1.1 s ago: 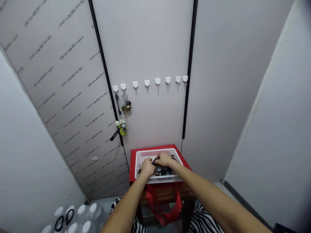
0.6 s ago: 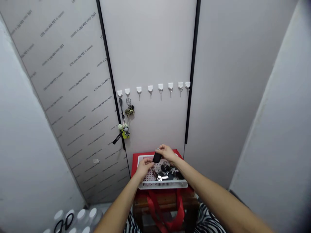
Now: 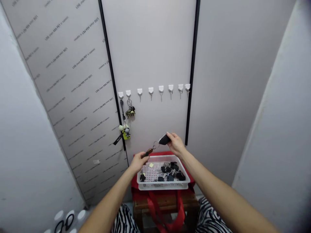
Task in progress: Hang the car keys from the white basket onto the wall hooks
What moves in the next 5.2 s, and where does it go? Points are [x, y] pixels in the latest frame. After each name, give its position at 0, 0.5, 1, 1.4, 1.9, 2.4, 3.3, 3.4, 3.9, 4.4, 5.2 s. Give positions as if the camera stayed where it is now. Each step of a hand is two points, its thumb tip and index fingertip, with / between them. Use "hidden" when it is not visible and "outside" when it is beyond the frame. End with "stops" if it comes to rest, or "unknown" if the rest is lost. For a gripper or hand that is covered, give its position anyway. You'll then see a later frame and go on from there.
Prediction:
black key fob with brown strap: [157, 144] [152, 162] [141, 135] [138, 113] [140, 114] stops
black car key with metal clip: hidden hidden hidden hidden hidden [170, 177] [158, 167] [157, 167] [159, 150] [153, 111] [152, 111]
left hand: [150, 158]/[149, 158] [149, 149]/[152, 149] [140, 124]/[141, 122] [142, 115]/[142, 112] [144, 122]/[144, 118] [166, 182]/[166, 176] [156, 155]/[154, 153] [156, 155]/[155, 152] [155, 142]/[155, 139] unknown
right hand: [166, 134]/[169, 136] [152, 155]/[151, 157] [142, 122]/[143, 124] [139, 101]/[140, 104] [141, 106]/[143, 109] [175, 180]/[171, 176] [158, 159]/[156, 160] [158, 158]/[156, 159] [157, 139]/[158, 141] [152, 101]/[152, 103] [158, 118]/[157, 117]

